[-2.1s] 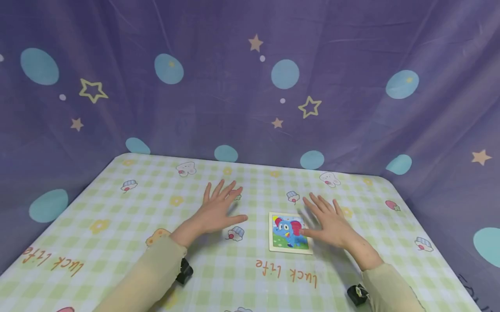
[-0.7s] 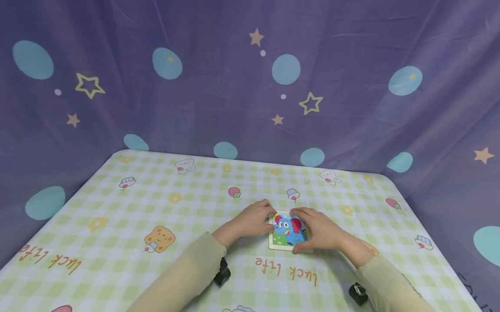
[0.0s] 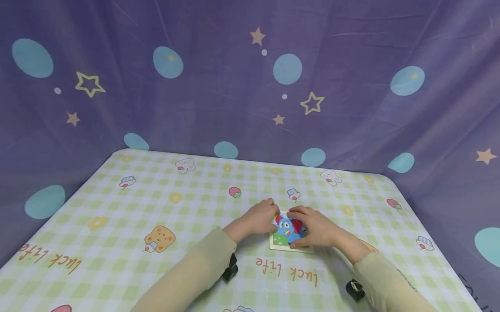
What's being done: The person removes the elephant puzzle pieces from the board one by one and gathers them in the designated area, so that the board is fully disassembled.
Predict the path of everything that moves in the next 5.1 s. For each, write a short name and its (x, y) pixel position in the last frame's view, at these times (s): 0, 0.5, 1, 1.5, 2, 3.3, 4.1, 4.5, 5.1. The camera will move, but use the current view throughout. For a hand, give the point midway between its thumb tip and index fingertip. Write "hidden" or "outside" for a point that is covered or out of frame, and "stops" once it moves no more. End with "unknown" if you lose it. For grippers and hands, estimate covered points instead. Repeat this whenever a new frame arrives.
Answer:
yellow and red puzzle piece: (278, 218) (278, 218) (278, 218) (277, 217) (278, 216) (273, 217) (237, 213) (227, 213) (219, 213)
left hand: (272, 222) (273, 220) (273, 220) (273, 219) (274, 219) (267, 211) (231, 207) (222, 207) (215, 206)

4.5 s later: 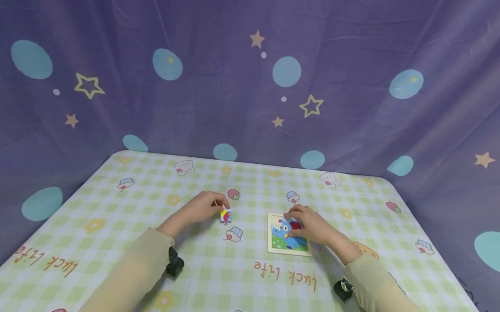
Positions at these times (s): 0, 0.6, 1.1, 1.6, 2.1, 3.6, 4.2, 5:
yellow and red puzzle piece: (226, 216) (217, 215) stops
left hand: (221, 209) (213, 208) (210, 206) (210, 208) (210, 208) (255, 222) (272, 230) (273, 231)

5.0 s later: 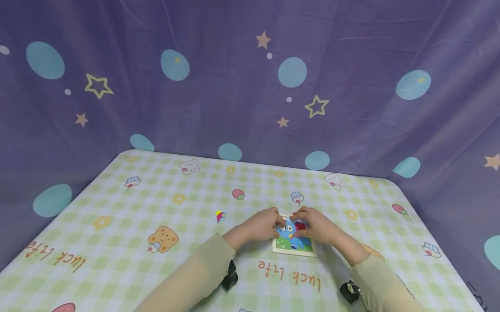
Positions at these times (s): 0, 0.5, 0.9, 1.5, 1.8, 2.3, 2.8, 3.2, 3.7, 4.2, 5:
blue elephant trunk puzzle piece: (281, 231) (282, 231) (281, 230) (281, 230) (281, 230) (280, 230) (271, 229) (258, 229) (245, 227) (233, 227) (217, 231)
left hand: (277, 231) (276, 231) (276, 231) (277, 227) (277, 225) (276, 223) (265, 223) (252, 222) (239, 221) (227, 220) (210, 224)

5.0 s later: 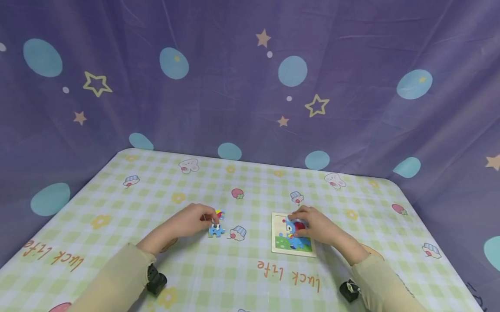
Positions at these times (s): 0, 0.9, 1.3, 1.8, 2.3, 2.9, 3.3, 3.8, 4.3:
left hand: (209, 224) (209, 224) (209, 225) (208, 224) (207, 225) (216, 222) (235, 222) (256, 226) (271, 235)

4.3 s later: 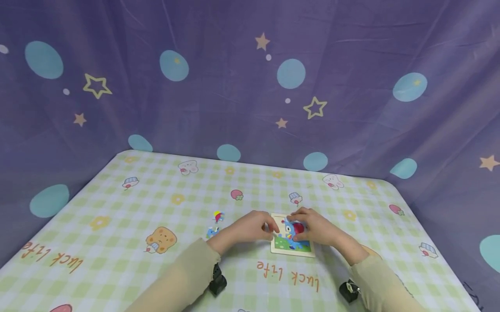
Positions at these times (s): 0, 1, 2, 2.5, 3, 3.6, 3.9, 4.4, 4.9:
green grass puzzle piece: (280, 244) (280, 244) (281, 242) (281, 241) (281, 241) (271, 240) (257, 243) (240, 242) (222, 248)
left hand: (270, 236) (274, 240) (274, 241) (274, 239) (273, 234) (263, 232) (250, 234) (232, 235) (215, 239)

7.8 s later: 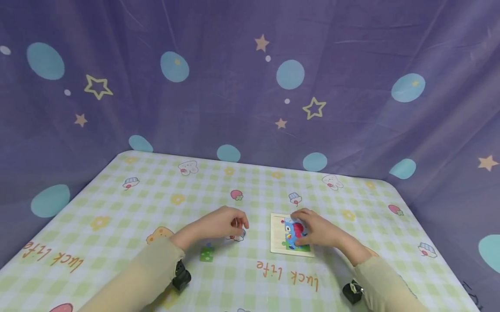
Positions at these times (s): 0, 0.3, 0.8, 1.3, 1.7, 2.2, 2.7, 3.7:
left hand: (239, 231) (253, 229) (274, 223) (282, 224) (282, 223) (283, 225) (282, 224) (283, 217)

